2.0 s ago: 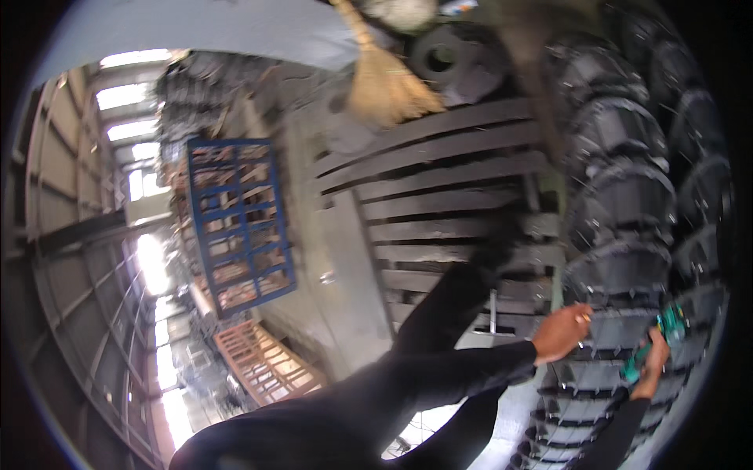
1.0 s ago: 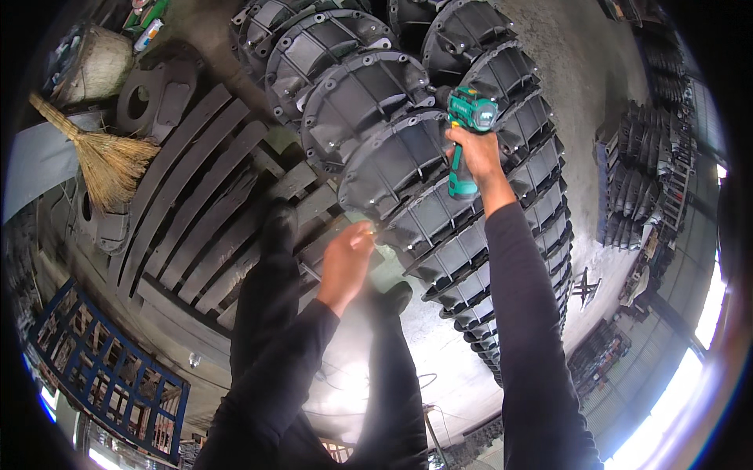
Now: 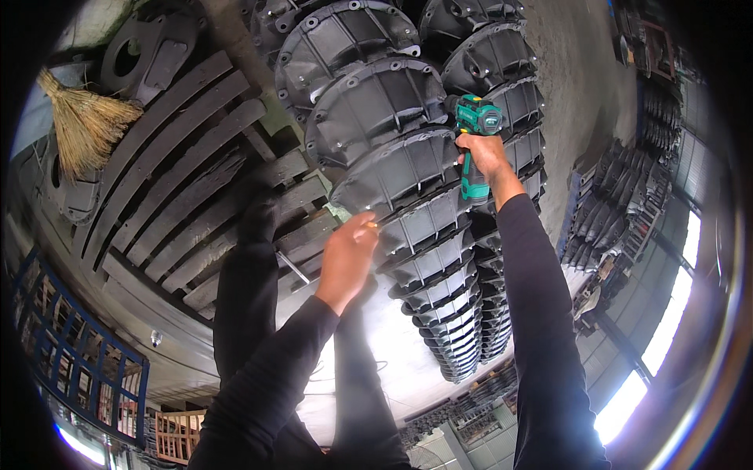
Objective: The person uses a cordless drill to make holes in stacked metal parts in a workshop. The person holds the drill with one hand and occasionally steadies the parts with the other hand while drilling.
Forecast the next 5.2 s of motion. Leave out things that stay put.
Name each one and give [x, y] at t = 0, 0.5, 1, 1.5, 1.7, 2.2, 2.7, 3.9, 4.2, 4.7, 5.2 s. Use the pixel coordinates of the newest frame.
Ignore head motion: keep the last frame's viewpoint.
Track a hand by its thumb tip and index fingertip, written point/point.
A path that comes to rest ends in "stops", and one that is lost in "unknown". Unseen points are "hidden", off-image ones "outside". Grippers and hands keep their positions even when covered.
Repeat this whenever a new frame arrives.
green cordless drill: [476, 129] [480, 128] [481, 128] [452, 193] [396, 183] [389, 186] [391, 176] [388, 174] [407, 213] [369, 160] [327, 133]
cigarette: [371, 224] [372, 218] [364, 223] [350, 218] [343, 218] [335, 213] [331, 209] [308, 228] [219, 277] [179, 301] [111, 207]
left hand: [370, 233]/[368, 218] [370, 227]/[369, 212] [363, 233]/[362, 218] [351, 230]/[348, 211] [344, 230]/[340, 210] [337, 224]/[335, 205] [331, 219]/[331, 199] [312, 235]/[309, 219] [223, 284]/[221, 266] [182, 312]/[173, 294] [135, 226]/[130, 212]
right hand: [458, 138]/[460, 136] [460, 139]/[463, 138] [463, 138]/[462, 140] [429, 203]/[430, 193] [377, 199]/[380, 195] [367, 200]/[370, 195] [373, 194]/[377, 189] [376, 189]/[383, 195] [389, 223]/[391, 231] [346, 172]/[346, 175] [308, 140]/[309, 152]

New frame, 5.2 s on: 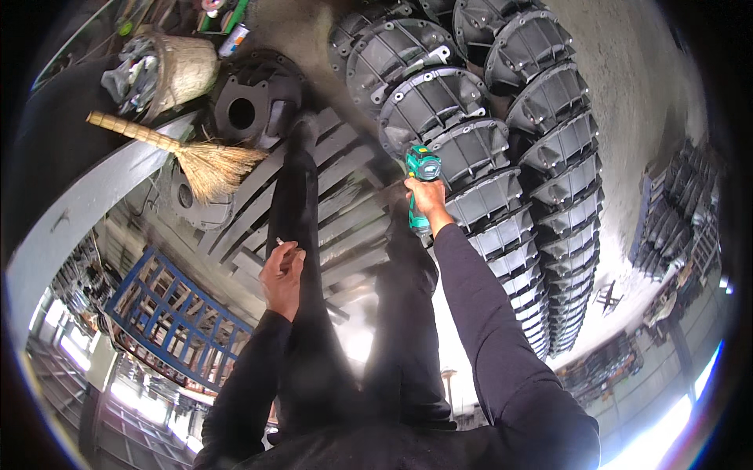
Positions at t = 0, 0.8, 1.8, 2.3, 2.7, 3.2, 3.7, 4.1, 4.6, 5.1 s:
green cordless drill: [421, 174] [421, 193] [407, 185] [422, 213] [485, 144] [486, 136] [487, 135] [490, 134] [491, 134] [480, 119]
cigarette: [281, 243] [252, 209] [256, 213] [255, 214] [256, 213] [258, 212] [258, 213] [258, 213] [254, 209] [263, 196]
left hand: [301, 254]/[295, 245] [258, 236]/[261, 217] [260, 238]/[264, 221] [261, 239]/[265, 225] [260, 237]/[264, 223] [263, 235]/[267, 222] [266, 236]/[268, 224] [265, 235]/[267, 223] [261, 232]/[264, 219] [272, 218]/[274, 203]
right hand: [408, 180]/[409, 187] [405, 200]/[408, 205] [393, 191]/[402, 197] [403, 210]/[407, 211] [467, 136]/[468, 136] [465, 132]/[468, 132] [469, 135]/[471, 134] [471, 138]/[472, 138] [472, 135]/[472, 139] [457, 117]/[463, 118]

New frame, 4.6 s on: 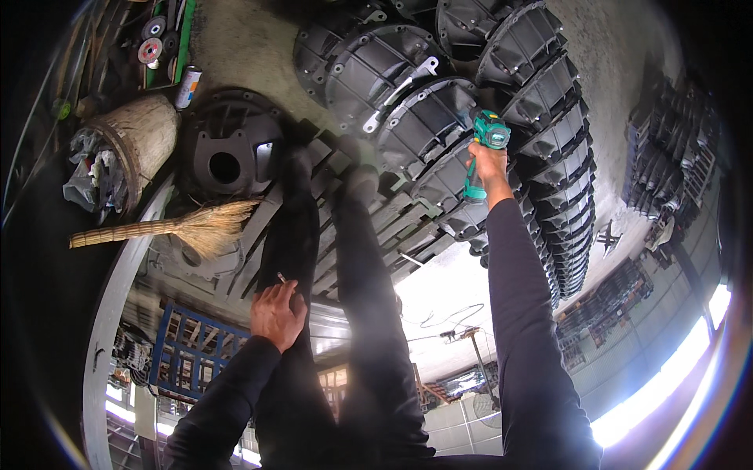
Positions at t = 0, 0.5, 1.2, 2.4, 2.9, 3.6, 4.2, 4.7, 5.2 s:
green cordless drill: [488, 140] [481, 136] [462, 66] [462, 59] [466, 61] [399, 137] [395, 131] [398, 123] [400, 122]
cigarette: [282, 278] [288, 266] [352, 180] [360, 181] [345, 176] [340, 173] [322, 166] [315, 162] [312, 162]
left hand: [297, 298]/[294, 284] [305, 285]/[301, 270] [365, 189]/[361, 177] [364, 186]/[363, 175] [354, 182]/[353, 172] [340, 178]/[340, 167] [327, 171]/[327, 161] [317, 166]/[320, 156] [316, 166]/[318, 156]
right hand: [469, 145]/[470, 147] [458, 139]/[462, 134] [441, 75]/[444, 77] [448, 74]/[451, 75] [450, 79]/[455, 84] [384, 153]/[388, 154] [382, 150]/[390, 151] [390, 143]/[406, 141] [396, 139]/[408, 138]

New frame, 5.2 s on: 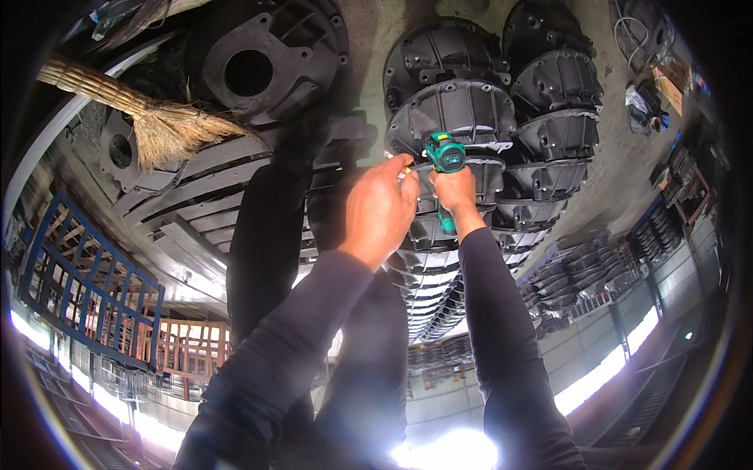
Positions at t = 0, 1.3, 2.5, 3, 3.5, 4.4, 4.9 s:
green cordless drill: [446, 162] [456, 68] [452, 64] [454, 69] [451, 64] [452, 59] [460, 57]
cigarette: [400, 164] [404, 163] [418, 148] [419, 143] [415, 133] stops
left hand: [410, 176]/[403, 160] [415, 173]/[407, 157] [429, 158]/[422, 147] [429, 153]/[420, 139] [428, 140]/[418, 127] [430, 137]/[420, 126] [432, 142]/[427, 135]
right hand: [435, 175]/[440, 178] [435, 78]/[437, 82] [438, 79]/[444, 84] [441, 87]/[446, 91] [442, 81]/[448, 85] [451, 77]/[459, 80] [454, 79]/[457, 79]

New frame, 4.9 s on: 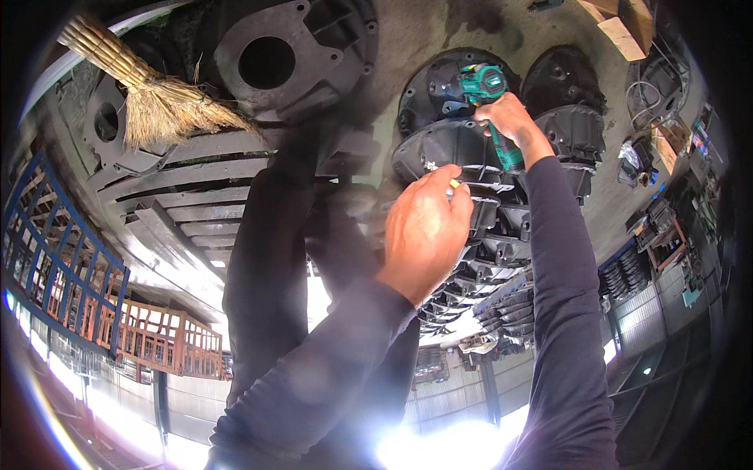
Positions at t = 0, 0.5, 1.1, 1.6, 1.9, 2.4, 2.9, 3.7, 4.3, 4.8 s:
green cordless drill: [486, 95] [481, 103] [485, 102] [484, 90] [482, 88] [483, 87] [481, 85] [559, 98] [554, 123] [555, 125]
cigarette: [447, 177] [447, 176] [447, 170] [448, 165] [449, 165] [449, 166] [455, 179] [460, 197] [459, 208] [457, 213]
left hand: [462, 189]/[452, 178] [461, 189]/[451, 175] [461, 180]/[448, 163] [462, 176]/[448, 163] [463, 176]/[449, 162] [464, 177]/[452, 162] [469, 191]/[457, 173] [473, 209]/[463, 195] [468, 222]/[460, 205] [468, 225]/[457, 207]
right hand: [476, 115]/[477, 116] [465, 119]/[466, 123] [471, 120]/[473, 120] [477, 110]/[479, 108] [475, 108]/[477, 107] [475, 106]/[478, 106] [475, 106]/[479, 109] [541, 106]/[542, 113] [539, 126]/[539, 130] [538, 127]/[537, 131]

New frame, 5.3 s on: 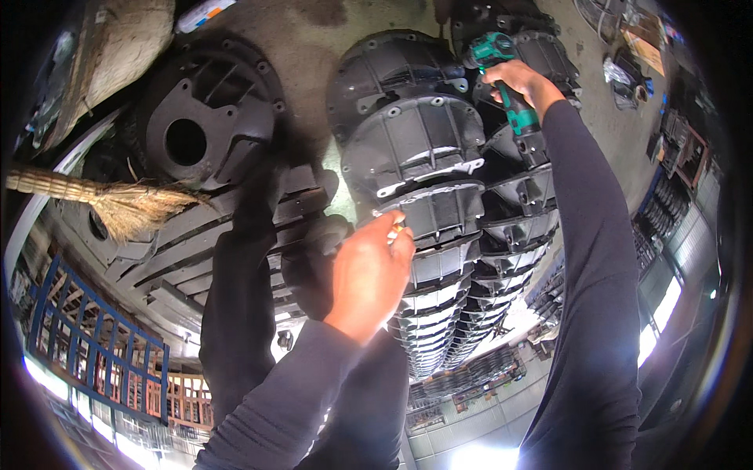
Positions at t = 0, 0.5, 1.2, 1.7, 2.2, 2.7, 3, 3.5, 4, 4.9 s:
green cordless drill: [498, 62] [487, 56] [486, 58] [487, 59] [489, 56] [497, 226] [418, 373] [371, 403] [333, 372] [385, 211]
cigarette: [392, 223] [393, 227] [388, 220] [399, 212] [394, 219] [289, 207] [66, 318] hidden hidden hidden
left hand: [401, 234]/[395, 219] [403, 234]/[396, 222] [396, 228]/[392, 215] [406, 223]/[403, 206] [404, 229]/[397, 211] [301, 226]/[297, 207] [72, 322]/[72, 304] unknown
right hand: [482, 78]/[484, 80] [479, 76]/[481, 78] [478, 77]/[482, 79] [479, 78]/[484, 80] [483, 72]/[487, 76] [479, 235]/[473, 242] [407, 382]/[407, 381] [353, 405]/[353, 402] [289, 391]/[284, 379] [383, 119]/[321, 124]

